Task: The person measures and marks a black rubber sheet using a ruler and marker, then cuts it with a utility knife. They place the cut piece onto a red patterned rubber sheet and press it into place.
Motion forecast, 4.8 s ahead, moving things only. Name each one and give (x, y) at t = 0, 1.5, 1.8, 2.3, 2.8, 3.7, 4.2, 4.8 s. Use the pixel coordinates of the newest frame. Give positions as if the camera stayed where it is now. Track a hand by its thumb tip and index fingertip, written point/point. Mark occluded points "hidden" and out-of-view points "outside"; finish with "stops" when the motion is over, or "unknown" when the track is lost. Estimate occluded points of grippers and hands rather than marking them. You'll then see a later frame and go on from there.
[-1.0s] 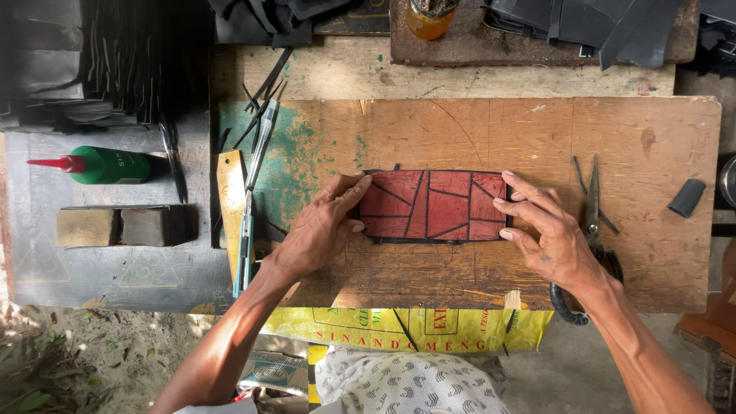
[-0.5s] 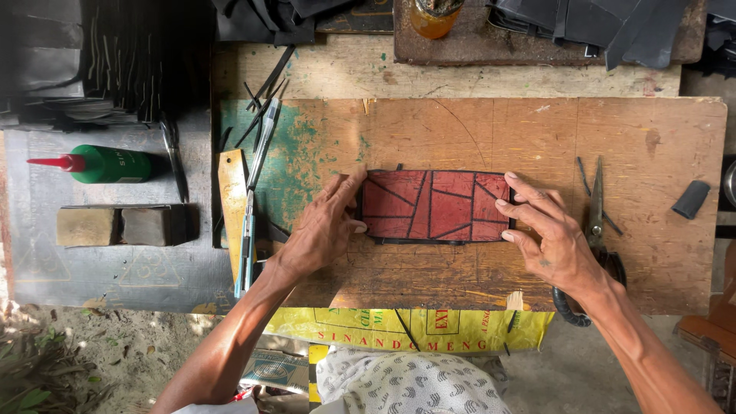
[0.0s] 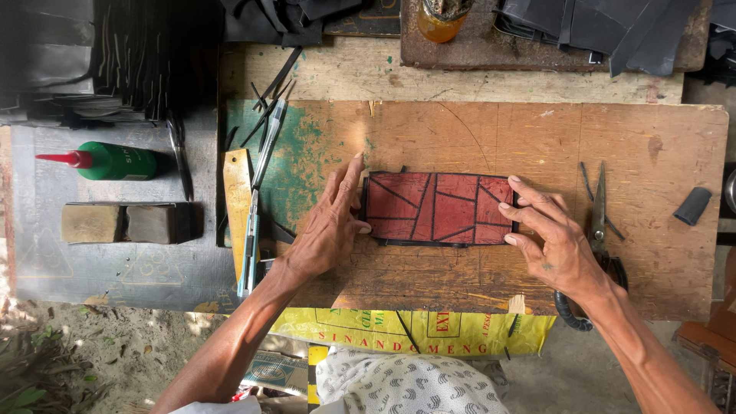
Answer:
left hand: (361, 228)/(357, 154) (365, 236)/(380, 197) (365, 234)/(381, 196) (366, 233)/(381, 195) (363, 231)/(381, 196) (358, 232)/(375, 191) (351, 234)/(361, 187) (362, 231)/(369, 177)
right hand: (508, 241)/(501, 208) (480, 258)/(478, 213) (480, 259)/(479, 213) (480, 257)/(479, 211) (481, 257)/(481, 211) (411, 229)/(404, 192) (414, 227)/(402, 197) (399, 249)/(402, 193)

